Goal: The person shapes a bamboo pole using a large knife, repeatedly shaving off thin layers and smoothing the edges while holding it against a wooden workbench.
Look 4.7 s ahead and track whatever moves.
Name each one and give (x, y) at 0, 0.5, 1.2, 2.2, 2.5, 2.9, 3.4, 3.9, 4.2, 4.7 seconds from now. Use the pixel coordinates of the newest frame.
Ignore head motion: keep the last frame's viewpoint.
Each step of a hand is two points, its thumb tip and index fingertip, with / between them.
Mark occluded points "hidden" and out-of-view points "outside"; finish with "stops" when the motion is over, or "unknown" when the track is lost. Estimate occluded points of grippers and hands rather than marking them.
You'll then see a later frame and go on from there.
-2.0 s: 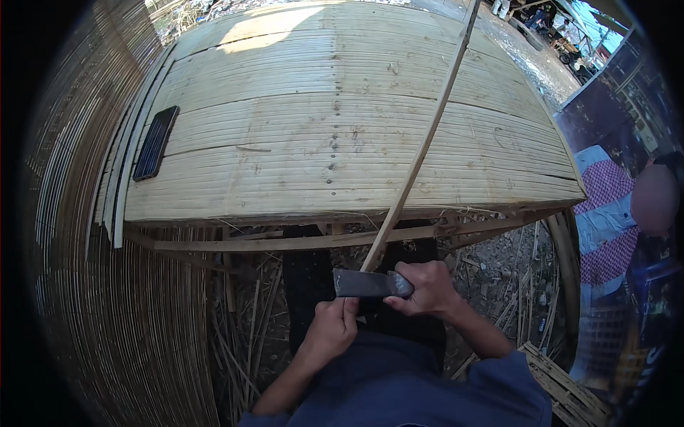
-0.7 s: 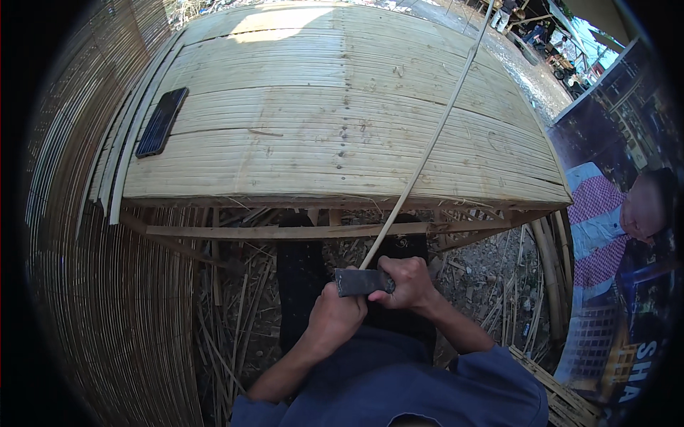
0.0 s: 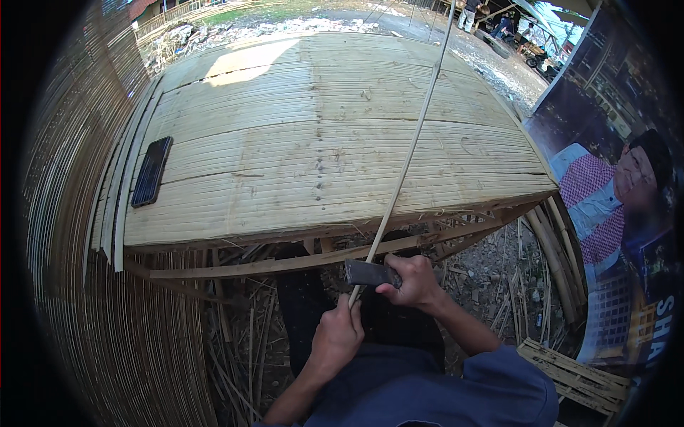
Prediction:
long bamboo strip: (409, 158) (412, 161) (421, 169) (402, 184) (395, 187) (390, 185) (391, 182) (398, 196) (400, 195) (394, 196)
large knife: (377, 275) (393, 248) (372, 300) (364, 287) (365, 291) (394, 239) (357, 285) (373, 271) (364, 296) (362, 283)
left hand: (359, 304)/(353, 299) (360, 303)/(353, 300) (360, 313)/(358, 305) (350, 320)/(347, 320) (347, 321)/(344, 325) (341, 321)/(337, 326) (339, 315)/(334, 319) (343, 309)/(337, 309) (346, 311)/(344, 312) (342, 307)/(343, 302)
right hand: (366, 297)/(387, 274) (381, 263)/(396, 252) (371, 312)/(390, 285) (366, 298)/(391, 282) (367, 304)/(393, 285) (388, 262)/(406, 252) (362, 302)/(388, 279) (374, 285)/(395, 271) (369, 309)/(395, 288) (363, 300)/(392, 282)

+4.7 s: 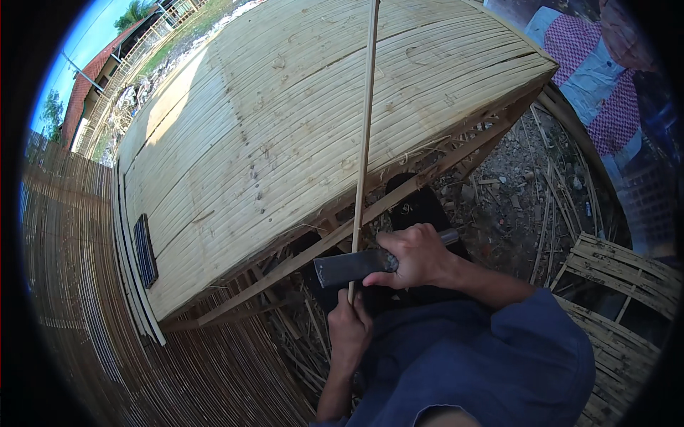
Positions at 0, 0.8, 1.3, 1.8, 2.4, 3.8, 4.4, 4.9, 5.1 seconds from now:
long bamboo strip: (364, 152) (366, 153) (364, 148) (359, 134) (364, 140) (397, 138) (371, 137) stops
large knife: (361, 266) (368, 280) (364, 264) (366, 284) (380, 198) (407, 265) (394, 274) (403, 266) (401, 272)
left hand: (357, 292)/(358, 285) (365, 295)/(362, 286) (355, 281)/(354, 274) (364, 290)/(371, 282) (372, 291)/(371, 298) (353, 290)/(360, 303) (369, 287)/(370, 298) (369, 286)/(379, 283) (374, 279)/(378, 272)
right hand: (365, 286)/(396, 249) (378, 293)/(403, 255) (365, 285)/(395, 253) (372, 300)/(391, 261) (377, 239)/(407, 203) (402, 281)/(413, 265) (399, 289)/(399, 271) (398, 282)/(403, 264) (399, 287)/(403, 270)

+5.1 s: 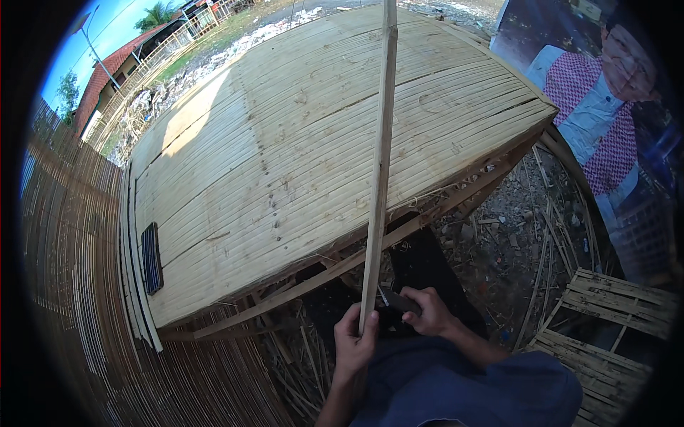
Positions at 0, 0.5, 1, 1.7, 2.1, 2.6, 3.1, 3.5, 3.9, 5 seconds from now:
long bamboo strip: (382, 171) (405, 175) (402, 173) (400, 181) (401, 183) (400, 184) (395, 179) (392, 179) stops
large knife: (401, 302) (399, 287) (393, 279) (393, 294) (391, 286) (392, 272) (392, 253) (386, 287) (381, 282) (390, 264)
left hand: (375, 307)/(379, 300) (377, 301)/(386, 309) (379, 303)/(384, 310) (377, 306)/(382, 316) (378, 308)/(380, 321) (375, 309)/(376, 326) (370, 310)/(374, 325) (367, 310)/(373, 326) (365, 307)/(373, 323) (371, 314)/(376, 331)
right hand: (398, 316)/(402, 300) (401, 302)/(416, 277) (392, 299)/(417, 273) (395, 305)/(424, 273) (392, 305)/(415, 276) (393, 295)/(416, 266) (393, 276)/(418, 252) (390, 299)/(412, 266) (386, 297)/(412, 262) (391, 282)/(416, 251)

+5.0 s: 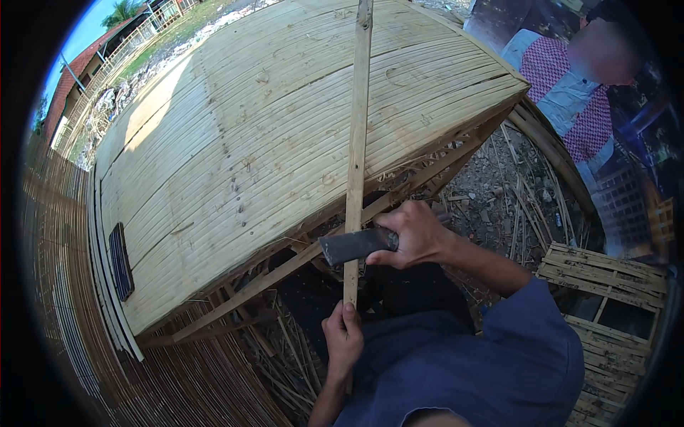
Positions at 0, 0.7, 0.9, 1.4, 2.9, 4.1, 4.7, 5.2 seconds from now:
long bamboo strip: (357, 158) (361, 157) (361, 152) (362, 151) (366, 139) (172, 157) (104, 160) (47, 137)
large knife: (363, 244) (359, 256) (358, 270) (363, 264) (380, 197) (371, 279) (367, 275) (374, 272)
left hand: (349, 299)/(356, 316) (344, 299)/(350, 316) (345, 299)/(352, 316) (349, 300)/(356, 317) (342, 313)/(351, 330) (225, 256)/(244, 270) (140, 222)/(179, 231) unknown
right hand: (366, 264)/(389, 230) (365, 266)/(388, 233) (364, 282)/(386, 245) (369, 277)/(392, 241) (371, 231)/(396, 218) (362, 290)/(364, 279) (357, 285)/(357, 270) (365, 283)/(364, 270)

